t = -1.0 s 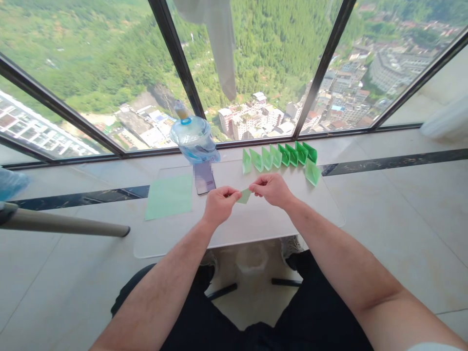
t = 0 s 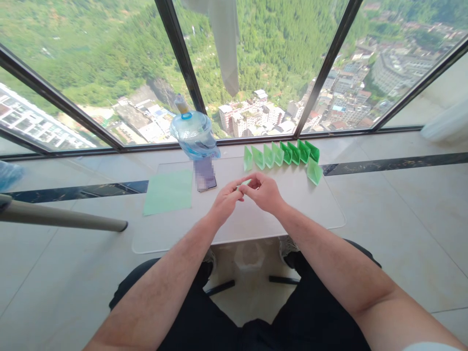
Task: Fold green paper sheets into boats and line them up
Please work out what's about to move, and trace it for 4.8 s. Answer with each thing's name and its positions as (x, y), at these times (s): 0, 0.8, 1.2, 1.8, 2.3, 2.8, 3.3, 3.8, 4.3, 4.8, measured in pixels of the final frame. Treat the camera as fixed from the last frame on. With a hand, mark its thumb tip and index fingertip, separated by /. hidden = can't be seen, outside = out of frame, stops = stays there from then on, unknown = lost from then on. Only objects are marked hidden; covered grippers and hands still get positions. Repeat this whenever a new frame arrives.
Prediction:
light green folded paper boat: (241, 189) (245, 191) (245, 188) (248, 183) (248, 181) (248, 179) (251, 178) (251, 176) (238, 180) (240, 183)
left hand: (245, 193)/(249, 178) (243, 195)/(250, 183) (243, 196)/(249, 189) (246, 187)/(250, 178) (246, 183)/(250, 178) (246, 183)/(248, 174) (246, 186)/(249, 171) (250, 182)/(251, 174) (243, 185)/(246, 178) (249, 186)/(252, 186)
right hand: (241, 187)/(245, 183) (247, 190)/(243, 184) (247, 189)/(246, 185) (252, 183)/(253, 179) (251, 181)/(251, 177) (253, 180)/(252, 175) (254, 180)/(255, 173) (255, 180)/(254, 170) (250, 175)/(250, 173) (249, 177)/(249, 176)

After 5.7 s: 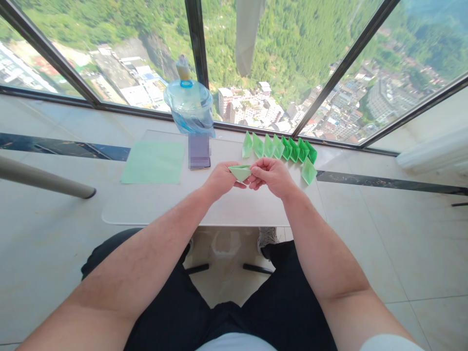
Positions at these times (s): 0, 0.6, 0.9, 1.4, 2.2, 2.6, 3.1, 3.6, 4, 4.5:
light green folded paper boat: (241, 173) (242, 169) (243, 168) (243, 170) (244, 169) (244, 172) (243, 174) (251, 168) (251, 170) (248, 165)
left hand: (252, 174)/(250, 176) (246, 167)/(250, 165) (243, 168)/(249, 161) (252, 178)/(251, 158) unknown
right hand: (250, 168)/(252, 171) (246, 167)/(253, 163) (248, 166)/(252, 157) (250, 167)/(253, 158) (250, 167)/(251, 166) (248, 169)/(250, 169) (246, 170)/(247, 172) (254, 160)/(255, 164) (252, 162)/(255, 169) (249, 165)/(252, 167)

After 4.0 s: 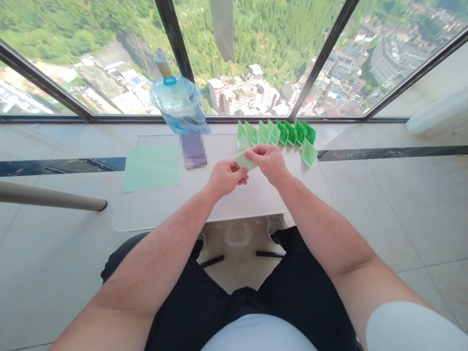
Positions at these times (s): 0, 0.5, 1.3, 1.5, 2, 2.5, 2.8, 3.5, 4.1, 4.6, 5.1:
light green folded paper boat: (246, 161) (242, 156) (239, 169) (237, 173) (236, 164) (227, 158) (230, 162) (231, 162) (234, 165) (237, 162) (241, 164)
left hand: (249, 170)/(246, 174) (246, 162)/(242, 157) (238, 157)/(238, 159) (240, 158)/(238, 161) (229, 146)/(229, 153) (213, 134)/(215, 144) (230, 142)/(226, 149) (230, 143)/(227, 151) (239, 149)/(234, 153) (232, 151)/(238, 149) (237, 152)/(244, 150)
right hand: (246, 152)/(250, 158) (243, 155)/(246, 157) (239, 159)/(243, 163) (238, 162)/(242, 166) (241, 156)/(243, 160) (242, 165)/(244, 168) (237, 164)/(238, 162) (233, 165)/(237, 160) (233, 159)/(235, 162) (241, 157)/(239, 161) (241, 162)/(239, 166)

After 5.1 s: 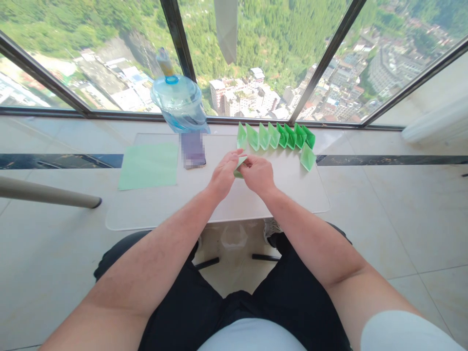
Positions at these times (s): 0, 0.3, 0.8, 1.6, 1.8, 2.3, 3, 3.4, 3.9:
left hand: (237, 154)/(243, 152) (233, 150)/(242, 147) (232, 150)/(243, 152) (232, 148)/(243, 150) (231, 148)/(242, 151) (238, 152)/(247, 153) (238, 153)/(245, 157) (238, 155)/(245, 159) (241, 164)/(237, 155)
right hand: (240, 164)/(238, 168) (240, 160)/(238, 162) (235, 164)/(237, 163) (235, 166)/(238, 157) (236, 170)/(238, 169) (237, 163)/(241, 173) (243, 158)/(243, 166) (248, 154)/(251, 146) (256, 157)/(245, 149)

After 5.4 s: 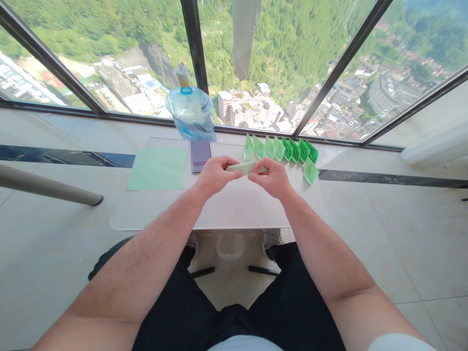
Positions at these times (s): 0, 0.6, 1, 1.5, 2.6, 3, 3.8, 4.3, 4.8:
light green folded paper boat: (243, 168) (246, 169) (246, 171) (245, 172) (243, 174) (245, 176) (241, 171) (239, 172) (239, 177)
left hand: (245, 174)/(240, 169) (245, 169)/(244, 166) (243, 169)/(240, 170) (245, 170)/(241, 169) (238, 172)/(236, 173) (241, 173)/(241, 175) (235, 163)/(235, 166) (234, 170)/(232, 165) (237, 172)/(237, 168)
right hand: (248, 176)/(255, 172) (251, 170)/(250, 168) (252, 169)/(252, 172) (248, 172)/(247, 173) (250, 174)/(250, 176) (249, 174)/(249, 177) (249, 176)/(250, 176) (250, 175)/(245, 172) (245, 182)/(243, 177)

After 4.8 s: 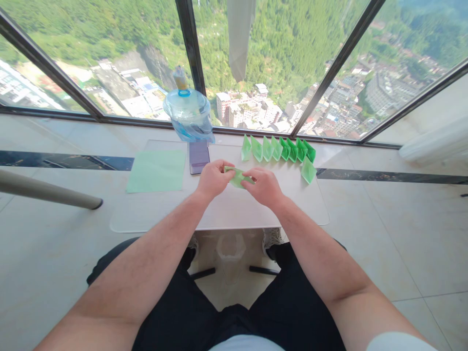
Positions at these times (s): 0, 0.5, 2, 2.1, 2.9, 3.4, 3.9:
light green folded paper boat: (238, 177) (235, 176) (299, 169) (300, 169) (295, 172) stops
left hand: (235, 172)/(235, 169) (234, 173)/(234, 173) (248, 183)/(245, 182) (247, 183)/(245, 182) (175, 167)/(179, 168) (152, 181)/(159, 175) (140, 180)/(133, 175)
right hand: (243, 182)/(241, 177) (244, 186)/(243, 185) (300, 182)/(301, 185) (300, 182)/(301, 185) (188, 187)/(186, 185) (176, 191)/(174, 190) (175, 192)/(174, 193)

